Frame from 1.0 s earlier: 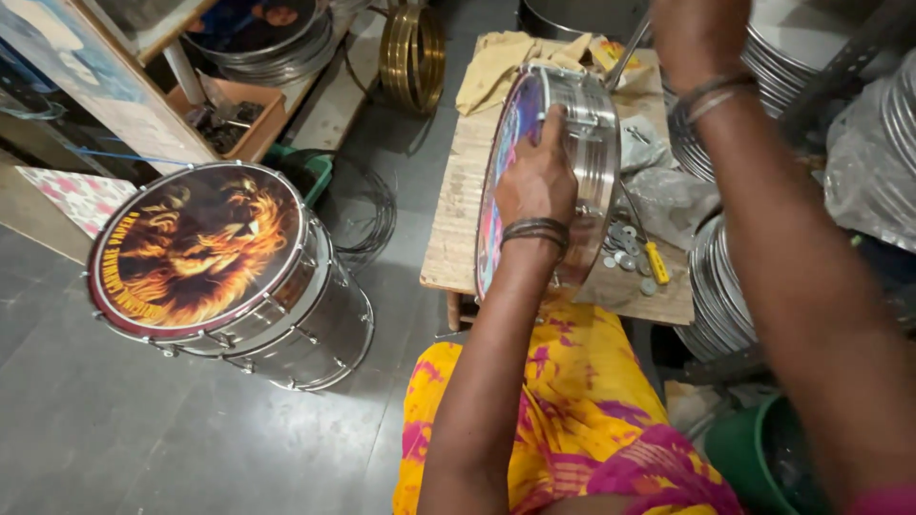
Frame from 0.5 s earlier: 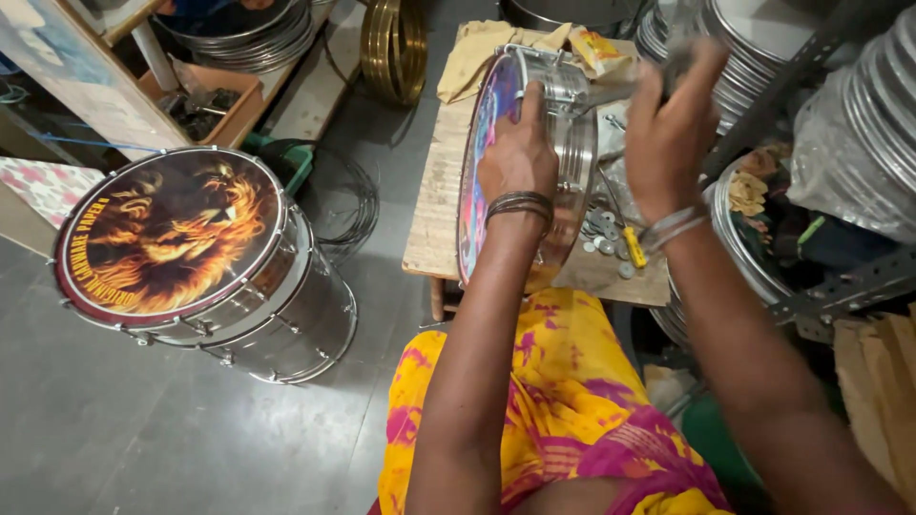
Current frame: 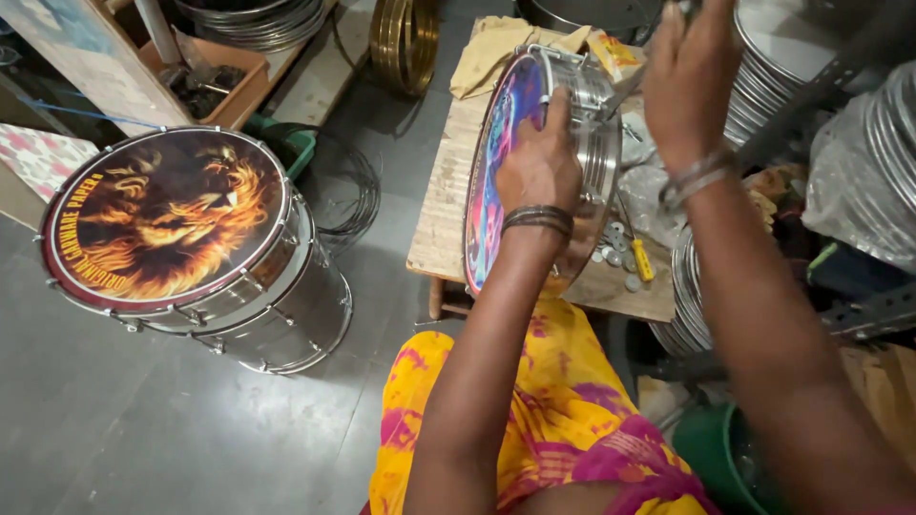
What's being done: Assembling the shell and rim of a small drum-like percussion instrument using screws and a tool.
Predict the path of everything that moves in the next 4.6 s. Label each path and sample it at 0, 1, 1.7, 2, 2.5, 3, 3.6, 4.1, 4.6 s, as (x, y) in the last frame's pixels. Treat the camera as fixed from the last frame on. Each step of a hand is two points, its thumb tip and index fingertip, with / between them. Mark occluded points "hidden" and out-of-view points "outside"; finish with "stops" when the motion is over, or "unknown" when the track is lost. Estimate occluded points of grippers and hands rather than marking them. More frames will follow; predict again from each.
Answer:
metal wrench: (630, 83) (641, 133) (651, 135) (643, 140) (619, 140) (614, 82) (611, 60) (613, 75) (598, 91)
left hand: (559, 141)/(561, 90) (564, 150)/(570, 95) (558, 150)/(557, 92) (557, 148)/(556, 91) (557, 150)/(549, 87) (553, 148)/(547, 96) (548, 143)/(548, 94) (534, 148)/(534, 92) (508, 135)/(511, 90)
right hand: (667, 18)/(680, 14) (685, 94)/(706, 74) (673, 148)/(711, 132) (670, 153)/(702, 142) (644, 168)/(660, 159) (639, 21)/(641, 32) (606, 1)/(617, 1) (620, 42)/(622, 61) (604, 97)/(620, 102)

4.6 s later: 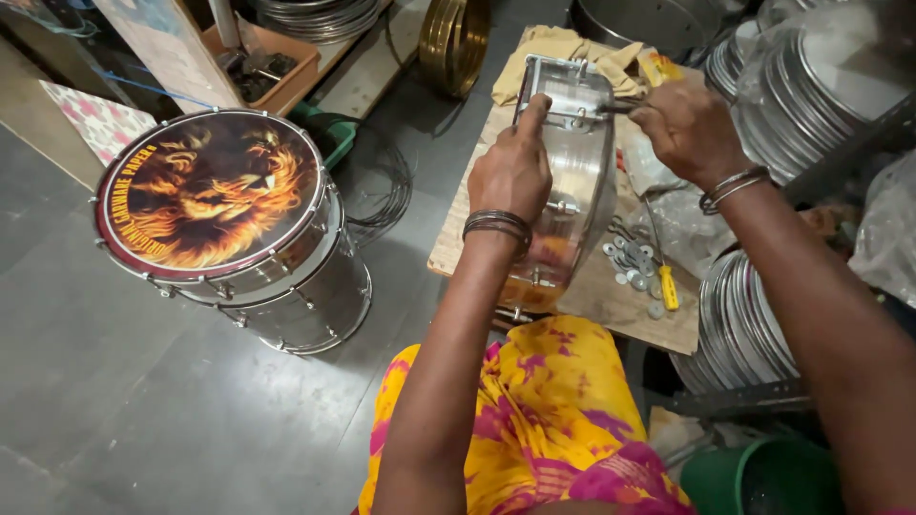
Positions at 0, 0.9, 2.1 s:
small steel drum with colorful printed head: (555, 186) (572, 186) (574, 188)
metal wrench: (627, 106) (602, 278) (608, 280)
left hand: (535, 140)/(542, 98) (548, 142)/(555, 99) (563, 145)/(571, 101)
right hand: (635, 113)/(651, 119) (609, 283)/(610, 270) (613, 130)/(624, 122)

